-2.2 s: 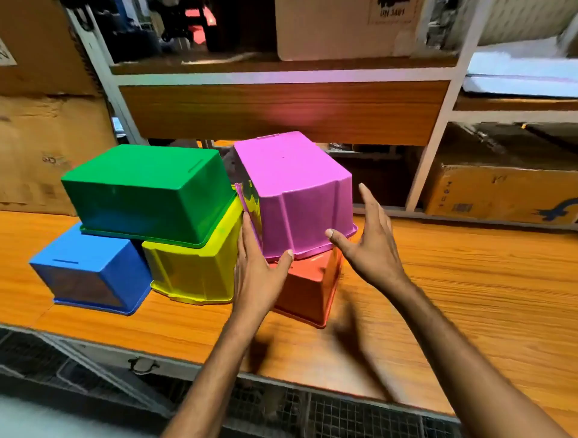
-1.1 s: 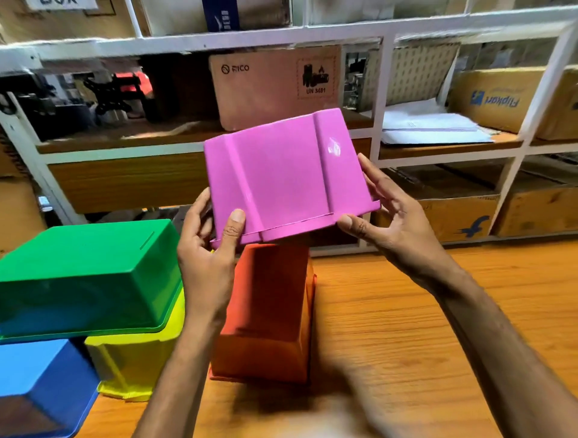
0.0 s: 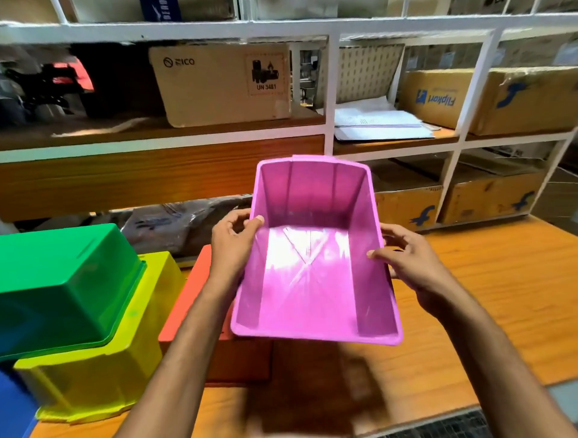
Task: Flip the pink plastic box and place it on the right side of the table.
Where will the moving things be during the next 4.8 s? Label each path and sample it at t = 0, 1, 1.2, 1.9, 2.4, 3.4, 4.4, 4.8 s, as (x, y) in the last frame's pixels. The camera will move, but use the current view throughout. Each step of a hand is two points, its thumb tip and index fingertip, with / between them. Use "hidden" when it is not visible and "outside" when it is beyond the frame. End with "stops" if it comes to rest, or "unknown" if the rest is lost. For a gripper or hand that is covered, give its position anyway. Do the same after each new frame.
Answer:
pink plastic box: (314, 251) (430, 316) (519, 347) outside outside outside (537, 239) (531, 239)
left hand: (259, 218)/(261, 212) (375, 270)/(380, 277) (461, 290)/(469, 301) outside outside outside outside/(571, 225) (576, 226)/(562, 226)
right hand: (370, 255)/(364, 228) (512, 294)/(499, 280) outside outside outside outside outside outside

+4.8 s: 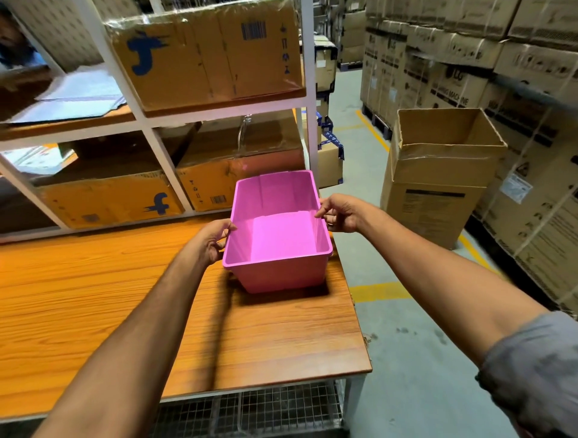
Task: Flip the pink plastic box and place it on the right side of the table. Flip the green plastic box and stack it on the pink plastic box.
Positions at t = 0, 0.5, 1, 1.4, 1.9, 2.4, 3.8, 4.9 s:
left hand: (235, 231)/(238, 228) (217, 232)/(218, 232) (218, 337)/(222, 325) outside/(170, 426) outside outside outside outside
right hand: (318, 220)/(308, 210) (339, 226)/(337, 217) (339, 313)/(330, 298) (270, 415)/(264, 384) outside outside outside outside

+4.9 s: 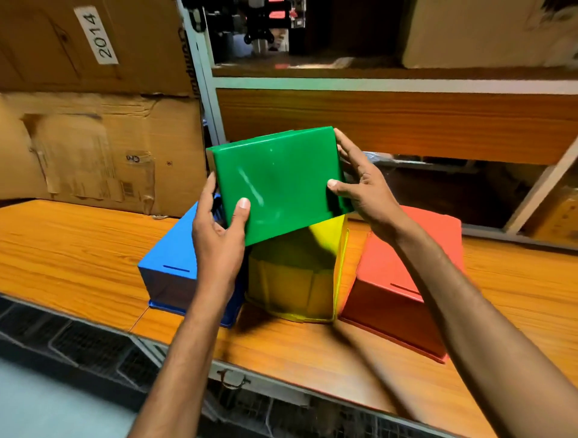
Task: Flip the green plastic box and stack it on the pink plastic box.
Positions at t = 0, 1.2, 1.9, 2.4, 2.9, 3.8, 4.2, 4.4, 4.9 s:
green plastic box: (280, 183) (346, 155) (315, 192) (338, 185) (427, 276) outside hidden hidden hidden
left hand: (241, 196)/(213, 171) (263, 188)/(261, 165) (255, 183)/(250, 174) (270, 197)/(277, 178) (356, 208)/(362, 212) outside unknown
right hand: (333, 190)/(335, 137) (444, 164)/(460, 122) (388, 226)/(399, 155) (410, 213)/(427, 149) outside/(555, 245) unknown

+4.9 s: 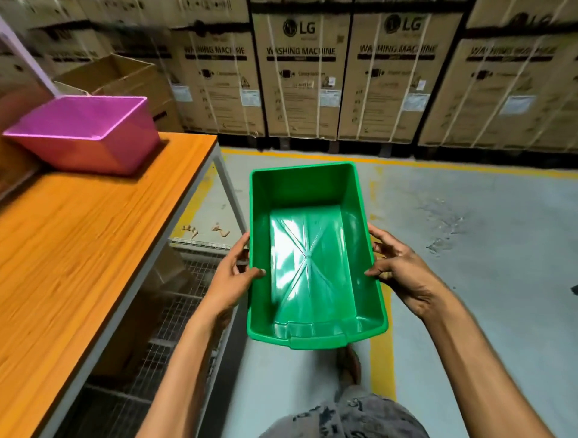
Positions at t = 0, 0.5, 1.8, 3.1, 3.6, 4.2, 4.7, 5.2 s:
green plastic box: (312, 256) (324, 174) (220, 67) (58, 35) (74, 86) (86, 112) (88, 108) (93, 94)
left hand: (261, 273)/(253, 231) (290, 183)/(278, 162) (198, 53)/(184, 58) (42, 54)/(11, 29) (40, 89)/(30, 84) (58, 118)/(46, 120) (62, 112)/(47, 116) (60, 96)/(36, 95)
right hand: (373, 278)/(359, 230) (373, 170)/(356, 136) (243, 33)/(223, 33) (119, 35)/(84, 8) (115, 57)/(82, 51) (119, 81)/(102, 80) (114, 77)/(99, 73) (113, 62)/(93, 51)

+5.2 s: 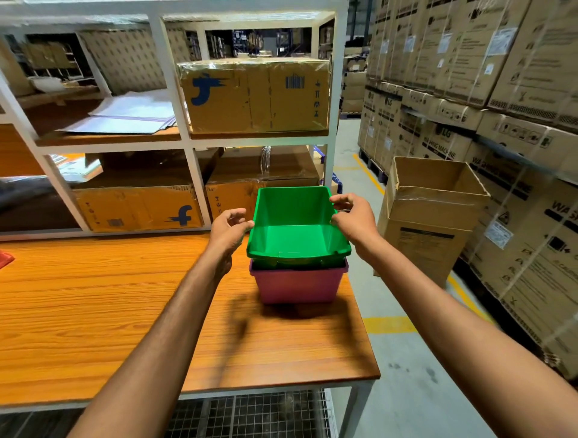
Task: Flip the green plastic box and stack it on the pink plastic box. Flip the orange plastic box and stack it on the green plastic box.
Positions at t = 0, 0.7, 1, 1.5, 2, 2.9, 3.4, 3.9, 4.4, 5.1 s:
green plastic box: (297, 228) (299, 216) stops
orange plastic box: (5, 259) (5, 259) (5, 259) (5, 259) (5, 259) (5, 259) (5, 259) (5, 259) outside outside
left hand: (251, 223)/(244, 210) (245, 281)/(232, 258) outside/(202, 409) outside outside outside outside outside outside outside
right hand: (336, 220)/(332, 200) (321, 290)/(312, 262) (299, 418)/(287, 387) outside outside outside outside outside outside outside

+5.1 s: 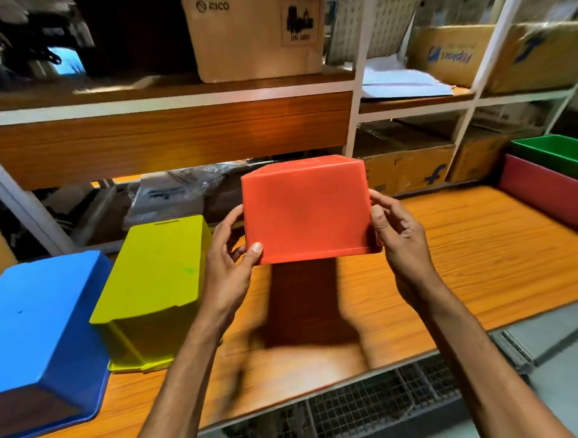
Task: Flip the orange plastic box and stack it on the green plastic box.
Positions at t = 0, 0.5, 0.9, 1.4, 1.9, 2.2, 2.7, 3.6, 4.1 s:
orange plastic box: (309, 210) (319, 178) (345, 213) (350, 240) (317, 259) (321, 270) (353, 278) outside outside
left hand: (260, 246)/(246, 208) (264, 216)/(247, 188) (304, 217)/(282, 175) (297, 242)/(298, 214) (267, 248)/(272, 242) (268, 269)/(281, 263) (293, 261)/(299, 262) (565, 425)/(567, 374) outside
right hand: (373, 210)/(369, 188) (365, 229)/(389, 164) (431, 201)/(429, 155) (414, 221)/(424, 192) (382, 248)/(377, 220) (357, 251)/(362, 213) (419, 259)/(417, 233) outside outside

